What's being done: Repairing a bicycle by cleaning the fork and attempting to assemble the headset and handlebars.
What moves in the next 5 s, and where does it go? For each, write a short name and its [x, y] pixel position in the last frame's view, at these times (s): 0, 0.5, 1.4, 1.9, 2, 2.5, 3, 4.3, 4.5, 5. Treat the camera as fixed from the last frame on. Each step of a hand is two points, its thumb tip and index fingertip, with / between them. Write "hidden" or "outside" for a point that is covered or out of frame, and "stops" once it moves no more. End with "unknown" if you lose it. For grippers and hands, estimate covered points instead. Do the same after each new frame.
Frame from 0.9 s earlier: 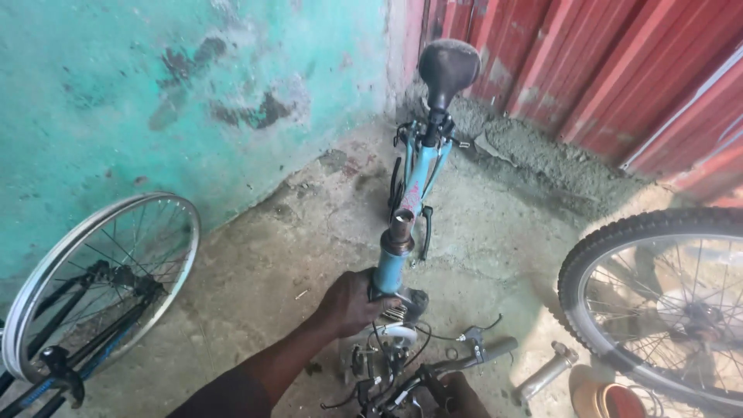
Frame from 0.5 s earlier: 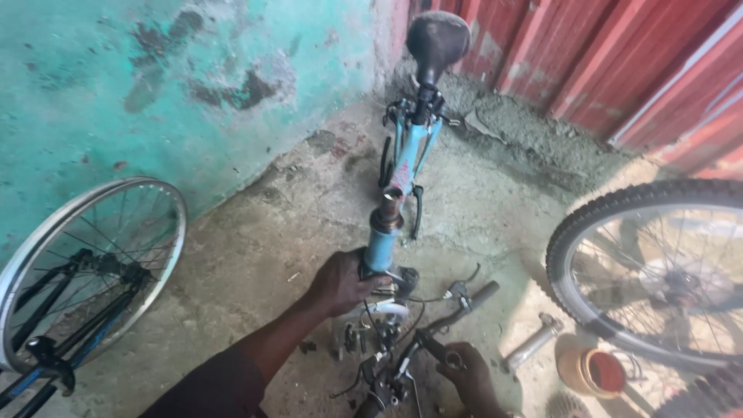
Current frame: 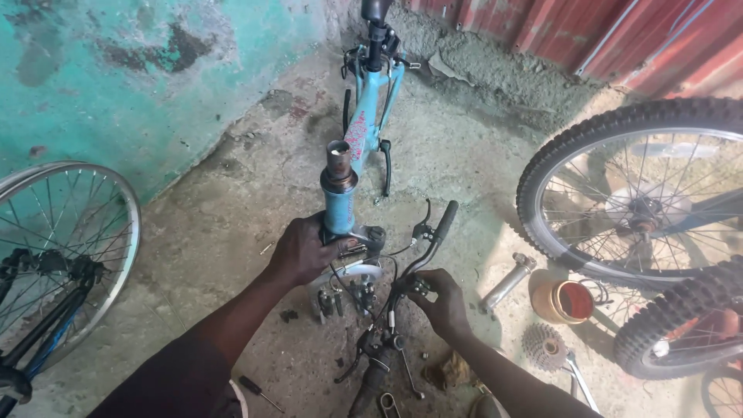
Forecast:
black handlebar with brake levers: [396, 290] [386, 284] [386, 284] [386, 284] [386, 284] [386, 284] [385, 288] [368, 152] [379, 138] [354, 92]
dirty yellow-brown rag: [448, 370] [448, 370] [444, 346] [471, 288] stops
small round tin of white grease: hidden hidden [487, 369] [487, 369] [491, 359] [496, 329] [488, 343] stops
light blue bicycle frame with fork: [353, 151] [350, 151] [343, 155] [345, 155] [346, 156] [344, 152] [350, 154] [353, 139] [352, 150] [336, 132]
left hand: [351, 240]/[338, 232] [350, 234]/[333, 231] [347, 234]/[328, 232] [350, 234]/[329, 230] [350, 234]/[329, 230] [351, 233]/[330, 229] [350, 236]/[332, 233] [335, 201]/[346, 210] [333, 200]/[342, 211] [325, 203]/[332, 206]
right hand: [409, 295]/[417, 276] [422, 325]/[428, 307] [457, 343]/[462, 320] [475, 345]/[492, 318] [475, 373]/[495, 339] [475, 340]/[501, 313] [402, 322]/[412, 295] [409, 141]/[401, 113] [398, 140]/[391, 123] [342, 102]/[370, 119]

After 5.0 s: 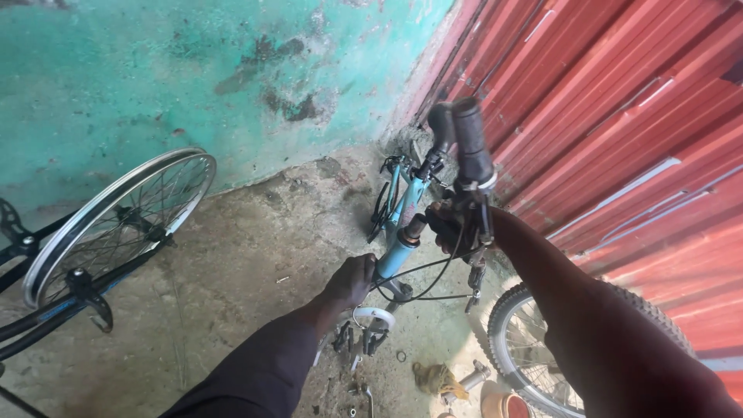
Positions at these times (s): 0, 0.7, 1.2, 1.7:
black handlebar with brake levers: [471, 215] [444, 243] [451, 260] [456, 256]
light blue bicycle frame with fork: [404, 221] [409, 219] [422, 228] [425, 225]
left hand: [375, 265]/[374, 269] [369, 268]/[374, 262] [410, 277]/[414, 277] [390, 268]/[385, 284]
right hand: [433, 209]/[438, 225] [438, 226]/[452, 233] [456, 240]/[468, 232] [432, 255]/[458, 260]

